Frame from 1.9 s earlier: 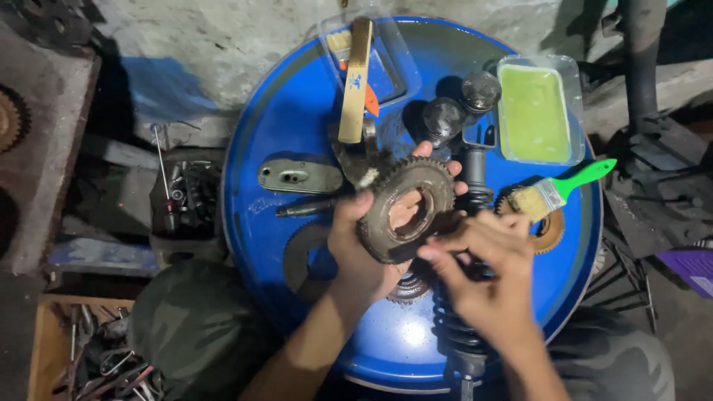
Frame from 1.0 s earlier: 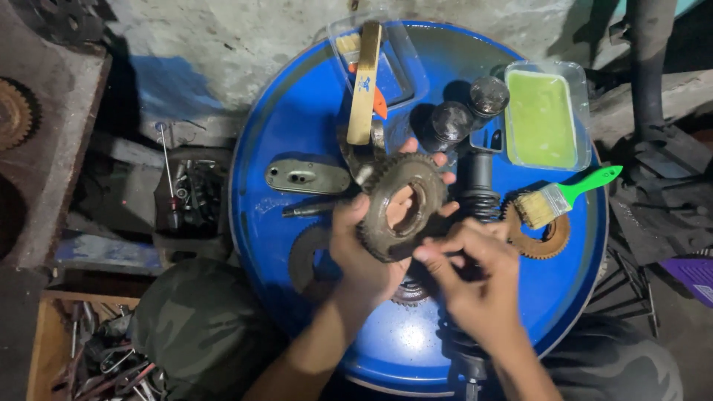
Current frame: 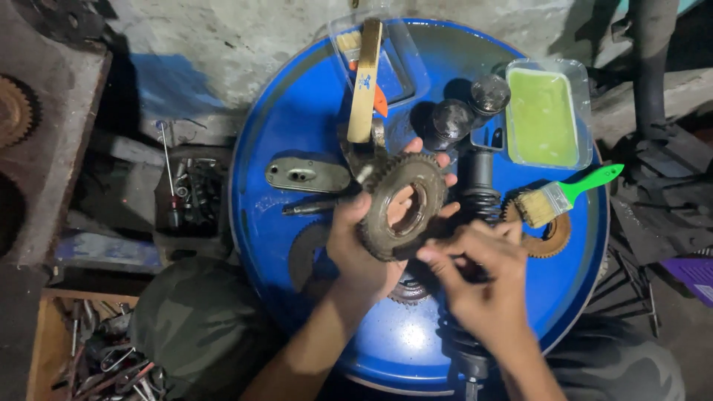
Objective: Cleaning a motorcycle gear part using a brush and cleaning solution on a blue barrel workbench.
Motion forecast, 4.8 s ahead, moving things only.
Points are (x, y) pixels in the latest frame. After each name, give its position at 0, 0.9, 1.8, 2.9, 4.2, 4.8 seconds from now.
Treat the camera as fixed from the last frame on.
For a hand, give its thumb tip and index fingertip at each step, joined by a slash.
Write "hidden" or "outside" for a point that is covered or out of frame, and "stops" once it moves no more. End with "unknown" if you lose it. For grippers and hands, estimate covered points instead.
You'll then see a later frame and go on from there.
steel ring gear: (402, 207) (411, 209) (425, 219) (427, 242) (410, 239) (421, 231)
small black wire brush: (431, 244) (426, 246) (424, 256) (459, 194) (453, 204) (468, 182)
left hand: (364, 194)/(419, 147) (373, 193)/(428, 151) (398, 184)/(464, 168) (412, 193)/(471, 207) (402, 193)/(439, 214) (405, 190)/(457, 209)
right hand: (417, 252)/(427, 262) (414, 253)/(425, 262) (419, 260)/(429, 261) (448, 203)/(487, 200) (405, 235)/(441, 238) (445, 193)/(480, 194)

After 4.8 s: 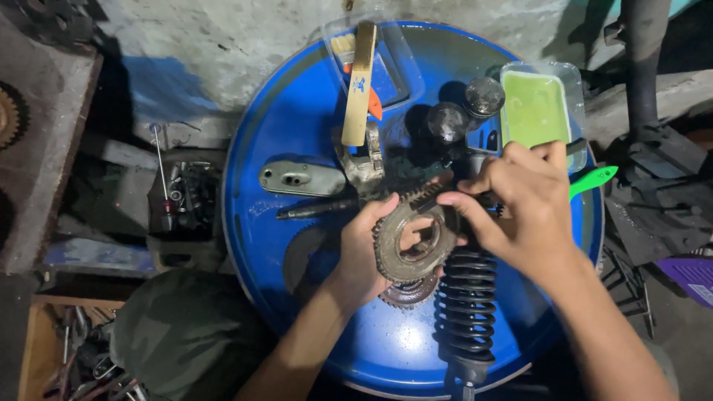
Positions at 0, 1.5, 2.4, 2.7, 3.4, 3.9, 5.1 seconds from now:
steel ring gear: (416, 236) (403, 230) (414, 234) (408, 235) (416, 234) (403, 219) (406, 226)
small black wire brush: (462, 187) (461, 206) (422, 238) (438, 221) (569, 143) (569, 131) (440, 206)
left hand: (399, 194)/(451, 213) (372, 211)/(435, 170) (377, 215)/(438, 175) (378, 212)/(436, 177) (403, 198)/(449, 184) (369, 179)/(416, 176) (365, 188)/(411, 191)
right hand: (439, 198)/(474, 199) (453, 209)/(455, 228) (415, 245)/(418, 249) (436, 224)/(445, 254) (586, 157)/(566, 133) (578, 143)/(568, 118) (449, 225)/(437, 219)

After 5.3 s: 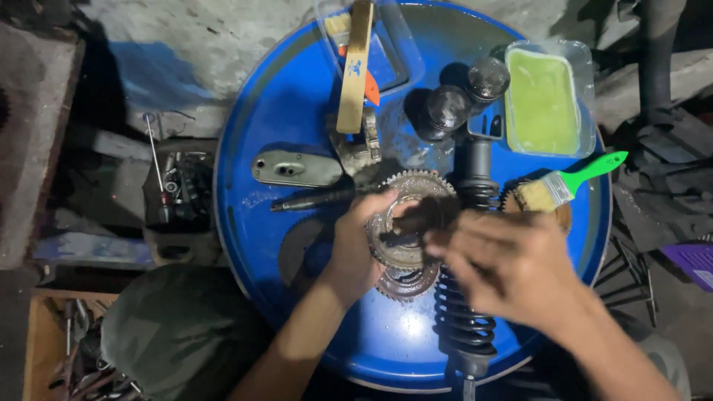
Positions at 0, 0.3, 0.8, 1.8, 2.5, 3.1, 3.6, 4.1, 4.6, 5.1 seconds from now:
steel ring gear: (413, 218) (408, 212) (420, 201) (395, 207) (410, 213) (410, 216) (388, 197) (394, 195) (387, 194) (385, 197)
small black wire brush: (432, 224) (422, 219) (486, 191) (445, 215) (452, 212) (461, 218) (422, 205) (448, 228) (431, 222) (447, 218)
left hand: (394, 192)/(417, 199) (388, 178)/(420, 187) (379, 171)/(429, 163) (356, 175)/(428, 167) (374, 186)/(439, 179) (370, 190)/(428, 180) (345, 175)/(398, 163) (355, 169)/(409, 155) (339, 172)/(397, 155) (418, 239)/(402, 165)
right hand: (455, 244)/(435, 250) (425, 231)/(422, 226) (485, 187)/(500, 199) (432, 222)/(441, 232) (444, 218)/(450, 230) (448, 217)/(469, 230) (456, 238)/(431, 199) (492, 254)/(462, 226) (466, 251)/(451, 230) (464, 227)/(465, 221)

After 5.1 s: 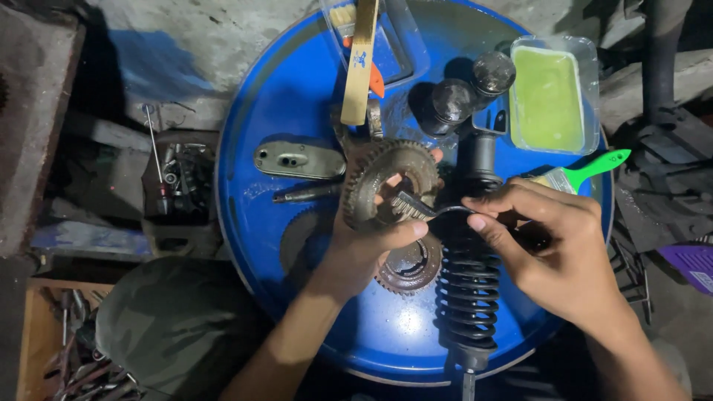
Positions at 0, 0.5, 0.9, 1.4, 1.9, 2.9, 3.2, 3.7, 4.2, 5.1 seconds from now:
steel ring gear: (391, 186) (386, 186) (388, 187) (383, 187) (387, 191) (406, 204) (412, 200) (410, 200) (414, 208) (396, 205)
small black wire brush: (452, 209) (453, 207) (451, 209) (447, 214) (449, 205) (504, 184) (522, 144) (480, 137) (487, 171) (487, 170)
left hand: (424, 229)/(409, 154) (420, 220)/(417, 154) (421, 218)/(404, 152) (414, 216)/(406, 154) (412, 213)/(417, 156) (370, 179)/(434, 170) (373, 148)/(459, 162) (400, 155)/(429, 170) (404, 166)/(430, 184) (376, 165)/(427, 150)
right hand: (470, 218)/(470, 212) (471, 218)/(473, 210) (468, 221)/(457, 218) (464, 225)/(451, 225) (465, 217)/(455, 209) (511, 199)/(498, 185) (537, 160)/(529, 141) (489, 149)/(480, 133) (497, 183)/(492, 168) (482, 180)/(509, 200)

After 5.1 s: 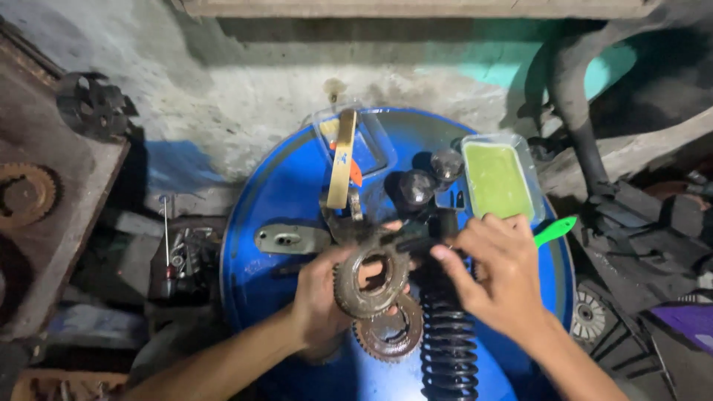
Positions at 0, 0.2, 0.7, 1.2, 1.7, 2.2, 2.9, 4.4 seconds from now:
steel ring gear: (372, 275) (376, 279) (373, 269) (381, 274) (388, 278) (387, 288) (387, 269) (383, 266)
small black wire brush: (437, 242) (428, 249) (411, 243) (397, 260) (422, 245) (411, 268) (429, 237) (402, 262)
left hand: (352, 242)/(396, 228) (362, 238)/(410, 233) (374, 222)/(392, 244) (383, 235)/(401, 251) (388, 239)/(415, 252) (394, 246)/(414, 261) (392, 244)/(392, 238) (380, 236)/(390, 234)
right hand: (432, 250)/(459, 265) (426, 255)/(449, 267) (408, 252)/(429, 261) (390, 266)/(413, 278) (412, 252)/(439, 261) (398, 280)/(429, 286) (436, 241)/(453, 244) (402, 271)/(411, 272)

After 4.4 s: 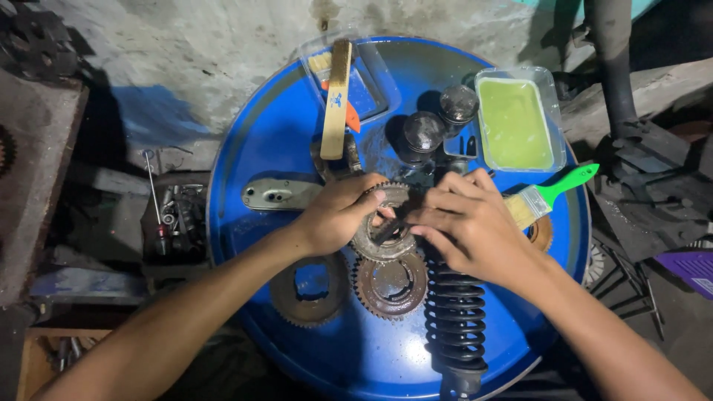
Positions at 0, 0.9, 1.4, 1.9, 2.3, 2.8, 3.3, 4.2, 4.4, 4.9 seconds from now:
small black wire brush: (408, 219) (407, 202) (405, 204) (408, 203) (404, 207) (432, 183) (401, 219) (402, 208) (403, 209) (399, 217)
right hand: (408, 229)/(418, 230) (424, 210)/(403, 204) (423, 210)/(398, 205) (428, 210)/(409, 206) (415, 215)/(402, 216) (438, 187)/(438, 188) (398, 226)/(405, 226) (405, 219)/(412, 215) (405, 221)/(409, 216) (410, 228)/(415, 227)

